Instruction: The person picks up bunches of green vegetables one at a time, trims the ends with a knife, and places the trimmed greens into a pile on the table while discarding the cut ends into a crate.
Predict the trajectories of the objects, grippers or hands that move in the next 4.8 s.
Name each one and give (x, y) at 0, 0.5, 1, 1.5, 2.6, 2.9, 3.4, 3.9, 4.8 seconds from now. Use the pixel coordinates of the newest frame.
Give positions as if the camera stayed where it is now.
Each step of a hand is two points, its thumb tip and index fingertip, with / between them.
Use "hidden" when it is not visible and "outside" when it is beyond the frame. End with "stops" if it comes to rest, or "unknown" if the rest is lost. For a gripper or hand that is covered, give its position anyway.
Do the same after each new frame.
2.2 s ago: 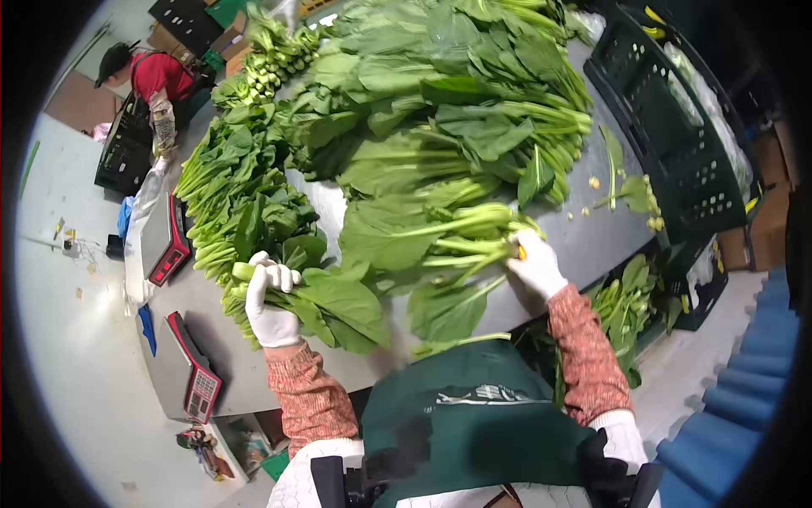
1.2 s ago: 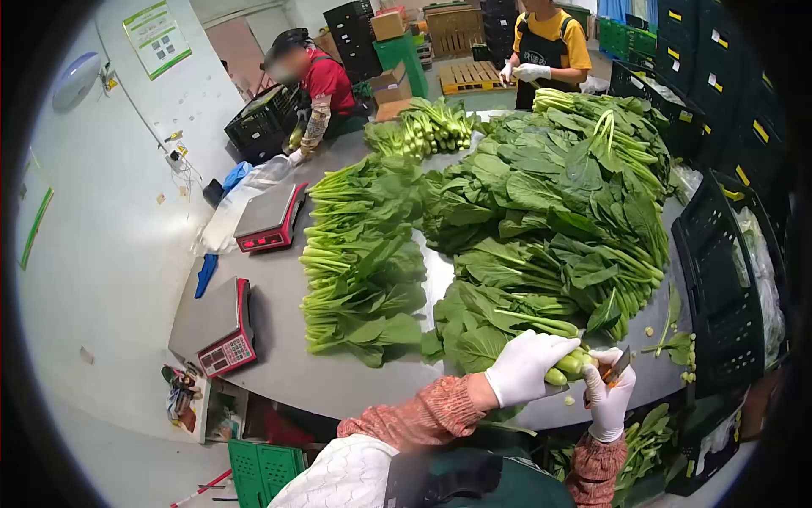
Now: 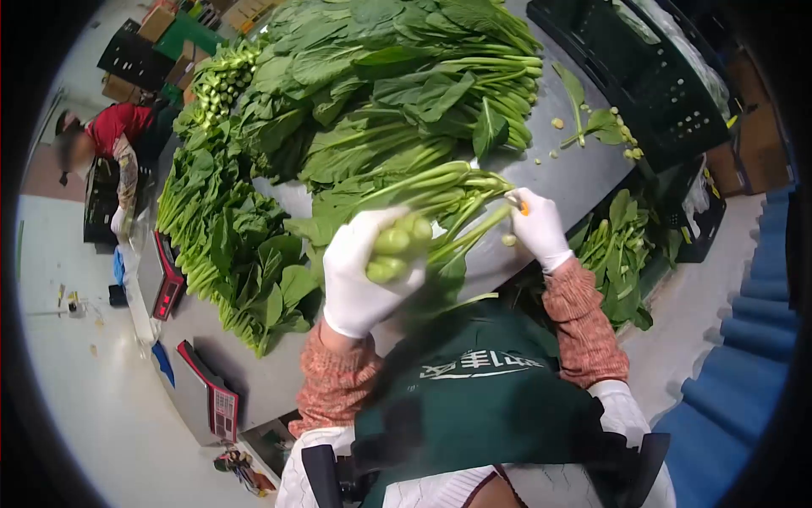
orange-handled knife: (520, 206) (468, 219) (572, 221) (485, 235) (474, 251) (474, 254) (499, 170) (473, 174) (505, 220)
bunch of leafy greens: (400, 251) (404, 246) (314, 238) (311, 250) (222, 263) stops
bunch of leafy greens: hidden hidden hidden hidden (392, 194) (392, 194) (392, 194) (413, 198) (420, 218)
left hand: (416, 248)/(409, 212) (428, 258)/(406, 214) (188, 271)/(196, 242) (223, 286)/(206, 276) (195, 319)/(212, 318) (194, 329)/(207, 329) (260, 273)/(265, 262) (398, 219)/(393, 193) (444, 222)/(422, 186)
right hand: (509, 202)/(505, 190) (434, 253)/(423, 214) (578, 162)/(572, 158) (468, 238)/(462, 223) (462, 255)/(460, 247) (463, 257)/(460, 245) (490, 171)/(490, 158) (460, 191)/(461, 171) (487, 218)/(485, 210)

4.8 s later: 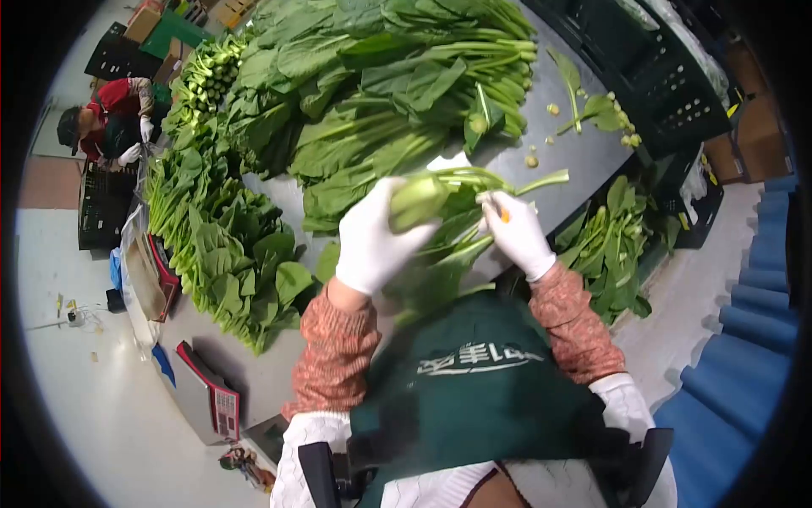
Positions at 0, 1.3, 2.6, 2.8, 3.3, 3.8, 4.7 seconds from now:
orange-handled knife: (501, 211) (518, 208) (510, 218) (509, 215) (508, 217) (506, 226) (536, 230)
bunch of leafy greens: (412, 210) (285, 171) (192, 248) (194, 226) (193, 214) stops
left hand: (436, 216)/(413, 179) (179, 177)/(188, 153) (154, 308)/(153, 294) (149, 290)/(159, 280) (262, 246)/(198, 191) (266, 373)/(147, 311) (185, 262)/(179, 242)
right hand: (482, 209)/(479, 201) (494, 214)/(515, 178) (496, 225)/(494, 210) (493, 222)/(492, 207) (490, 220)/(490, 204) (487, 226)/(488, 213) (517, 230)/(513, 219)

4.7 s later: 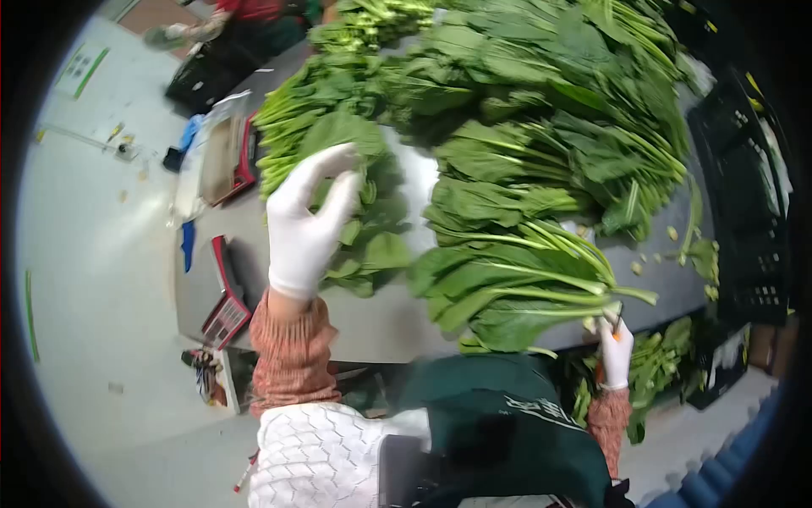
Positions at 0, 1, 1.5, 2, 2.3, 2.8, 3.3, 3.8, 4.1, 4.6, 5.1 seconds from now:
orange-handled knife: (615, 330) (588, 288) (569, 299) (629, 387) (620, 397) (630, 354) (622, 285) (644, 270) (698, 299) (706, 375) (613, 296)
leafy green stalk: hidden (287, 139) (519, 263) (498, 178) (493, 166) (276, 119) hidden hidden hidden hidden hidden
single green leaf: hidden (193, 100) (490, 184) (686, 347) (652, 356) hidden hidden hidden hidden hidden hidden
handful of long-stemmed leaves: hidden hidden hidden hidden hidden (523, 236) (523, 236) (552, 236) (640, 234) (648, 362) (666, 368)
bunch of leafy greens: hidden hidden hidden hidden hidden hidden hidden hidden hidden (527, 231) (566, 222)
left hand: (338, 187)/(340, 161) (258, 160)/(257, 157) (538, 297)/(533, 284) (551, 210)/(522, 179) (519, 220)/(508, 205) (256, 178)/(243, 144) (264, 178)/(272, 147) (509, 218)/(524, 195) (611, 256)/(636, 246) (539, 231)/(545, 224) (561, 233)/(570, 212)
right hand: (602, 322)/(603, 311) (570, 288)/(570, 266) (538, 293)/(549, 268) (667, 359)/(666, 353) (656, 367)/(658, 362) (651, 321)/(657, 311) (613, 280)/(621, 266) (623, 265)/(632, 261) (690, 268)/(689, 265) (703, 358)/(708, 354) (606, 291)/(610, 271)

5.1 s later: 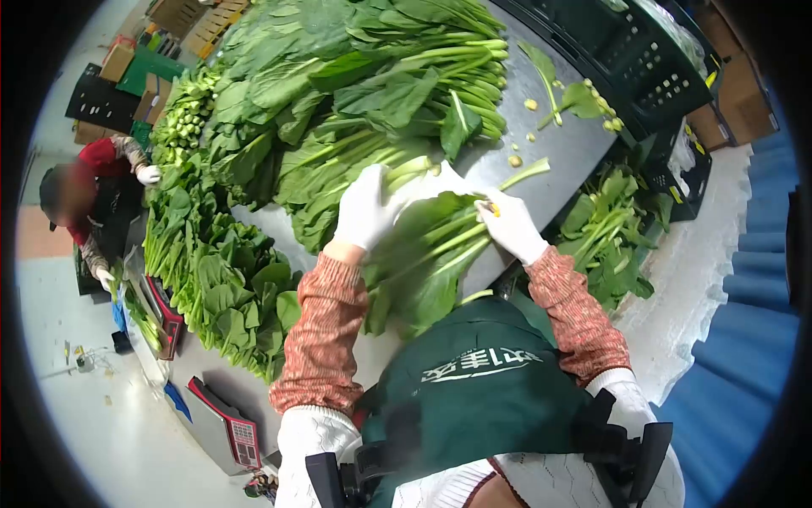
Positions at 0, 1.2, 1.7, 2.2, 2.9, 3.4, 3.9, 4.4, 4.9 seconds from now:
orange-handled knife: (491, 207) (504, 188) (500, 176) (416, 205) (470, 202) (456, 252) (521, 294) (571, 292) (605, 314)
bunch of leafy greens: (387, 184) (409, 203) (289, 212) (319, 267) (203, 280) (196, 246) hidden hidden hidden
pile of loose leaves: (425, 260) (425, 260) (425, 260) (425, 260) (425, 260) (412, 275) (456, 247) (529, 195) (623, 221)
left hand: (395, 194)/(389, 171) (428, 219)/(426, 197) (235, 193)/(232, 146) (242, 234)/(263, 168) (148, 311)/(155, 286) (294, 301)/(258, 270) (466, 301)/(455, 229) (525, 225)/(523, 196) (627, 226)/(617, 194)
right hand: (480, 208)/(472, 188) (478, 193)/(460, 171) (471, 178)/(472, 155) (381, 221)/(378, 203) (451, 216)/(453, 215) (453, 253)/(446, 239) (499, 278)/(495, 282) (567, 254)/(555, 251) (619, 274)/(611, 271)

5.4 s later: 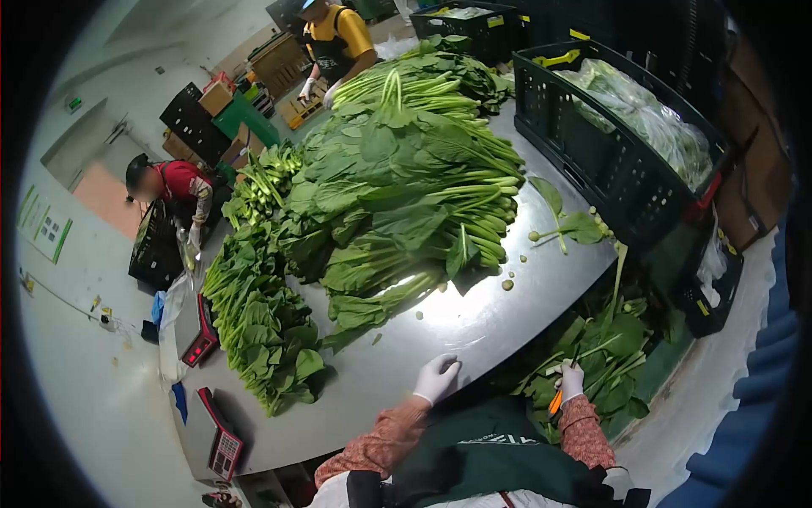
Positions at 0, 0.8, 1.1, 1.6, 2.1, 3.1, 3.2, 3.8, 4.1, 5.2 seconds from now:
orange-handled knife: (558, 396) (521, 343) (530, 224) (509, 144) (513, 160) (522, 189) (515, 208) (480, 182) (507, 199) (521, 242)
large bundle of leafy greens: (438, 190) (438, 190) (438, 190) (438, 190) (469, 180) (447, 226) (439, 227) (442, 293) (431, 311) (424, 347)
bunch of leafy greens: hidden hidden hidden hidden hidden hidden (432, 169) (414, 186) (413, 206) (436, 226)
left hand: (460, 364)/(458, 357) (414, 371)/(416, 362) (402, 357)/(404, 351) (405, 336)/(404, 332) (418, 318)/(418, 310) (456, 245)/(469, 245) (450, 246)/(465, 246) (424, 304)/(434, 300) (416, 344)/(414, 330) (444, 252)/(451, 255)
right hand: (564, 363)/(563, 359) (516, 310)/(513, 306) (515, 207)/(514, 204) (493, 131)/(497, 139) (499, 160)/(502, 160) (481, 197)/(486, 195) (481, 207)/(483, 200) (472, 184)/(467, 170) (471, 207)/(470, 199) (488, 230)/(487, 234)

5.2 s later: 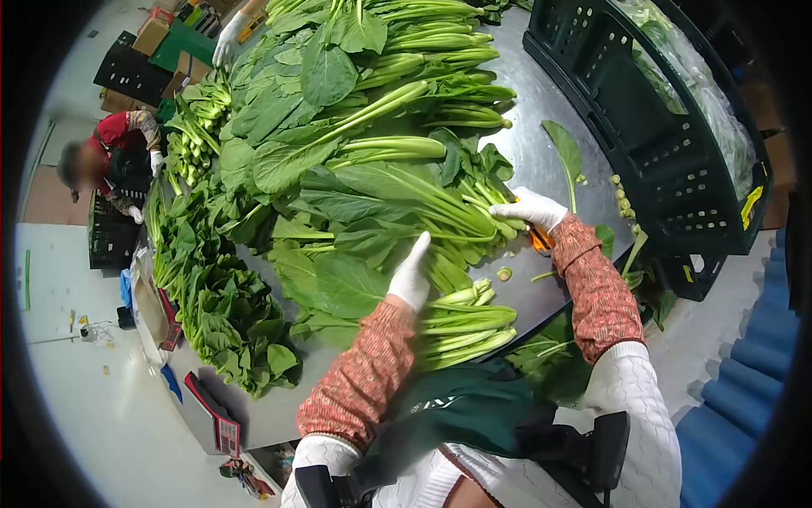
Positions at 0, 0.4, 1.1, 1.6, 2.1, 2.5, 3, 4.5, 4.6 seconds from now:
orange-handled knife: (534, 232) (590, 274) (515, 319) (519, 265) (516, 367) (502, 408) (550, 372) (544, 408) (503, 407)
bunch of leafy greens: (419, 210) (474, 263) (405, 323) stops
leafy green stalk: hidden hidden hidden (450, 291) (460, 370) (454, 391) (444, 406) (470, 375) (465, 387)
left hand: (428, 237)/(436, 233) (498, 294)/(509, 284) (424, 351)/(441, 346) (436, 364)/(455, 357) (449, 381)/(447, 363) (452, 396)/(444, 384) (463, 415)/(455, 396) (474, 385)/(477, 372) (476, 395)/(479, 381)
right hand: (492, 213)/(488, 209) (564, 273)/(560, 247) (498, 326)/(492, 298) (501, 276)/(504, 263) (473, 376)/(484, 354) (500, 392)/(495, 380) (524, 371)/(520, 355) (515, 403)/(543, 370) (472, 406)/(482, 390)

